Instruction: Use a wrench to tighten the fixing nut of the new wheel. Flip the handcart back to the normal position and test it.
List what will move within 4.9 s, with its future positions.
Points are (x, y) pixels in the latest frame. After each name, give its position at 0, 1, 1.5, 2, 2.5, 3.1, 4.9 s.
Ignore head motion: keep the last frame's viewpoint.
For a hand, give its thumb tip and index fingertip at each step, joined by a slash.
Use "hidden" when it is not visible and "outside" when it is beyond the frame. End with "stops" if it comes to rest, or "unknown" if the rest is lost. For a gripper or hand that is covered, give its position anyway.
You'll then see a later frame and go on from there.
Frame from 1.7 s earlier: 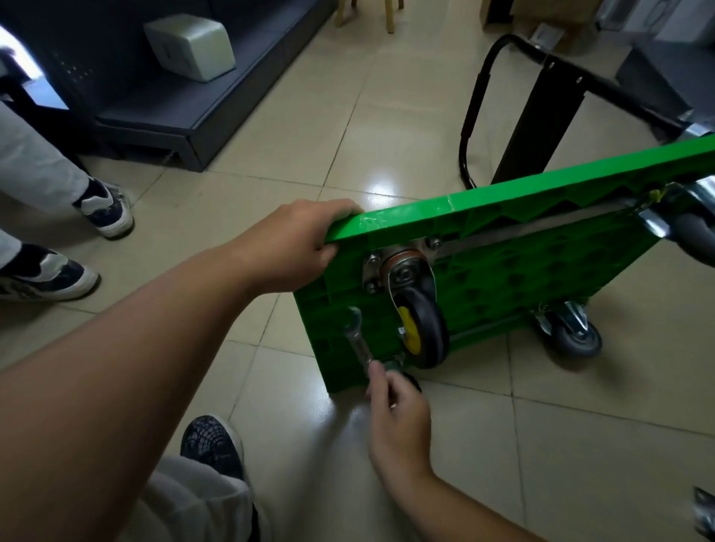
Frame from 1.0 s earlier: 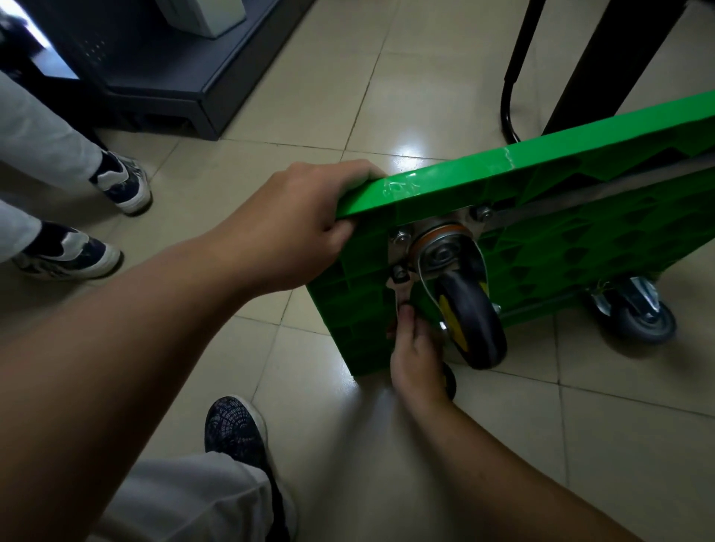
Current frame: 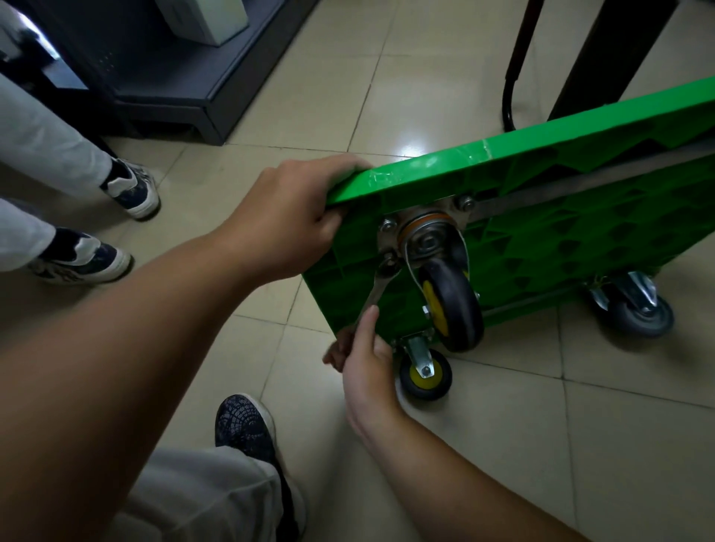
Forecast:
silver open-end wrench: (372, 300) (436, 444) (430, 434) stops
green handcart with black handle: (531, 229) (529, 227) (547, 224) (596, 265) (596, 265) (596, 265) (550, 229)
left hand: (338, 203)/(377, 173) (337, 201)/(374, 168) (354, 219)/(377, 180) (292, 133)/(297, 114) unknown
right hand: (366, 310)/(339, 347) (441, 476)/(449, 455) (355, 394)/(386, 380) (414, 88)/(426, 86) unknown

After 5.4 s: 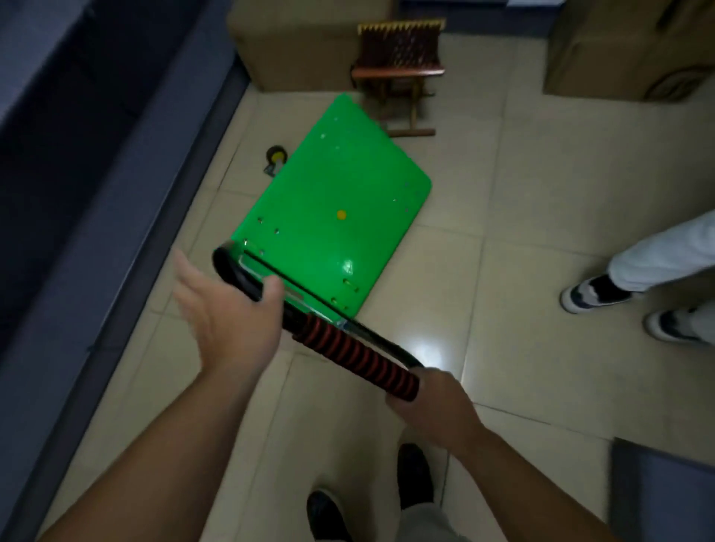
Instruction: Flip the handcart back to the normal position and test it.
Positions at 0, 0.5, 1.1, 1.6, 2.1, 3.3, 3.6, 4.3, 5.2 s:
green handcart with black handle: (337, 215) (337, 287) (321, 335) (326, 423) (318, 526) (338, 493) (351, 440) (391, 291) (396, 254)
left hand: (268, 276)/(210, 257) (243, 429)/(220, 414) outside outside outside outside outside (290, 425)/(288, 377) (319, 329)/(312, 303)
right hand: (388, 398)/(404, 405) (379, 410)/(416, 400) outside outside outside outside outside (320, 452)/(373, 429) (361, 336)/(404, 330)

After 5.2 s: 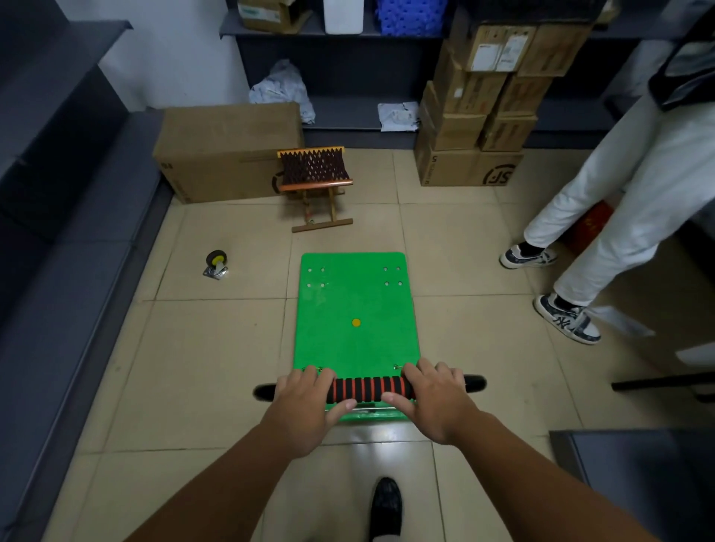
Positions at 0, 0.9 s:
green handcart with black handle: (356, 325) outside
left hand: (351, 397)/(334, 380) outside
right hand: (386, 393)/(407, 381) outside

